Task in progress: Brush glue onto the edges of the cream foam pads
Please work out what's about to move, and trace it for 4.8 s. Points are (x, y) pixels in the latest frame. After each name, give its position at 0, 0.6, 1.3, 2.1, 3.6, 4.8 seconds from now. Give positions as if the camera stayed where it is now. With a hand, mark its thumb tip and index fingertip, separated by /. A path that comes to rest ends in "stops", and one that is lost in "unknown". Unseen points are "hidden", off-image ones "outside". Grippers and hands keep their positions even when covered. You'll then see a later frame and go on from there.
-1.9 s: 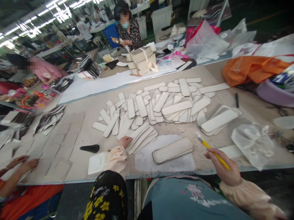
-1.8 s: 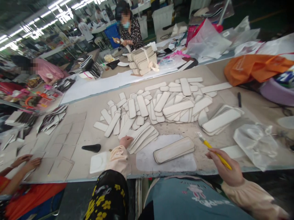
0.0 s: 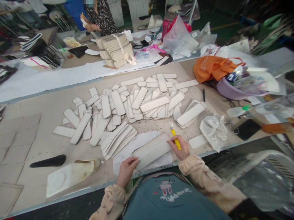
yellow-handled glue brush: (175, 137) (170, 132) (169, 132) (151, 148) (196, 96) (266, 78)
thin cream foam strip: (154, 153) (152, 148) (152, 149) (151, 149) (161, 146) (187, 144)
dark-edged cream foam pad: (151, 147) (151, 147) (151, 147) (151, 148) (165, 150) (196, 150)
left hand: (139, 160)/(139, 160) (137, 152)/(137, 152) (136, 157)/(135, 152) (137, 157)/(134, 151) (154, 181)/(158, 164) (189, 177)/(187, 166)
right hand: (169, 142)/(173, 140) (164, 136)/(167, 135) (164, 136)/(167, 135) (152, 155)/(151, 153) (185, 110)/(192, 99) (241, 100)/(248, 83)

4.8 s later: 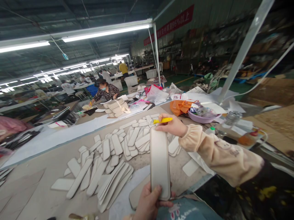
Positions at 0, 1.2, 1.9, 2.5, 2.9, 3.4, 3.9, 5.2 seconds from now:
yellow-handled glue brush: (162, 121) (148, 131) (144, 134) (155, 154) (163, 167) (163, 178) (149, 196) (164, 173)
thin cream foam strip: (160, 162) (154, 167) (138, 163) (116, 144) stops
dark-edged cream foam pad: (160, 162) (154, 167) (138, 163) (116, 144) stops
left hand: (161, 186)/(164, 181) (149, 158)/(155, 159) (134, 155)/(137, 157) (116, 141)/(113, 140) (133, 193)/(131, 183) (129, 212)/(135, 204) (130, 210)/(136, 205) (132, 209)/(137, 204)
right hand: (156, 130)/(161, 123) (145, 141)/(148, 133) (140, 138)/(143, 135) unknown

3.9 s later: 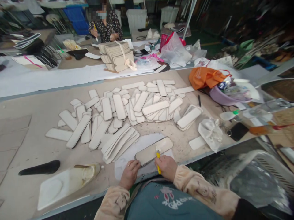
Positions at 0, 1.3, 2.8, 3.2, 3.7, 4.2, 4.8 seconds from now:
yellow-handled glue brush: (158, 161) (178, 146) (180, 144) (161, 161) (180, 149) (167, 150) (162, 153)
right hand: (157, 162)/(158, 163) (174, 145)/(172, 147) (177, 143)/(175, 143) (161, 162)/(160, 163) (176, 148)/(174, 148) (165, 150)/(163, 151) (160, 155)/(158, 153)

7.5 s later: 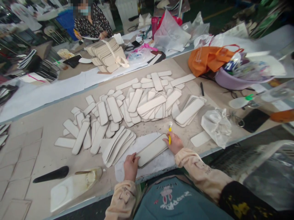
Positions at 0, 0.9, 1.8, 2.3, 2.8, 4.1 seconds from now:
yellow-handled glue brush: (170, 134) (186, 130) (199, 144) (213, 159) (218, 159) (204, 147)
thin cream foam strip: (152, 150) (150, 141) (149, 149) (148, 143) (152, 145) (158, 146)
dark-edged cream foam pad: (152, 150) (149, 144) (144, 182) (151, 160) (157, 160) (159, 155)
left hand: (138, 157)/(136, 154) (115, 145)/(118, 139) (85, 150)/(103, 138) (105, 135)/(112, 128) (109, 135)/(117, 129) (103, 140)/(106, 136)
right hand: (165, 138)/(167, 136) (176, 136)/(182, 130) unknown

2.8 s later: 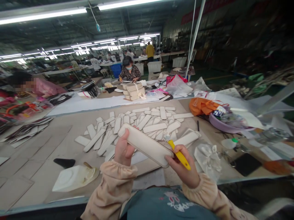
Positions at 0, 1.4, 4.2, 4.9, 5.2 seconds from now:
yellow-handled glue brush: (178, 153) (175, 149) (166, 145) (167, 154) (166, 155)
thin cream foam strip: (147, 145) (150, 146) (126, 126) stops
dark-edged cream foam pad: (147, 145) (150, 146) (126, 126) stops
left hand: (128, 129)/(132, 127) (124, 131)/(125, 130) (128, 116)/(129, 115) (136, 186)/(136, 165) (138, 185)/(132, 162)
right hand: (167, 158)/(175, 153) (167, 151)/(173, 147) (162, 148)/(164, 145) (163, 162)/(164, 157) (164, 161)/(164, 158)

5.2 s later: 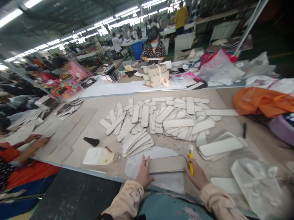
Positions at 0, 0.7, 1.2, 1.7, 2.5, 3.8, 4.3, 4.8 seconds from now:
yellow-handled glue brush: (191, 161) (155, 159) (125, 158) (108, 156) (108, 162) (161, 161) (154, 165) (181, 167)
left hand: (153, 181)/(149, 157) (153, 181)/(146, 159) (131, 180)/(135, 177) (121, 188)/(125, 184) (120, 187)/(124, 184) (139, 173)/(143, 170) (143, 172)/(147, 172) (144, 172)/(147, 171)

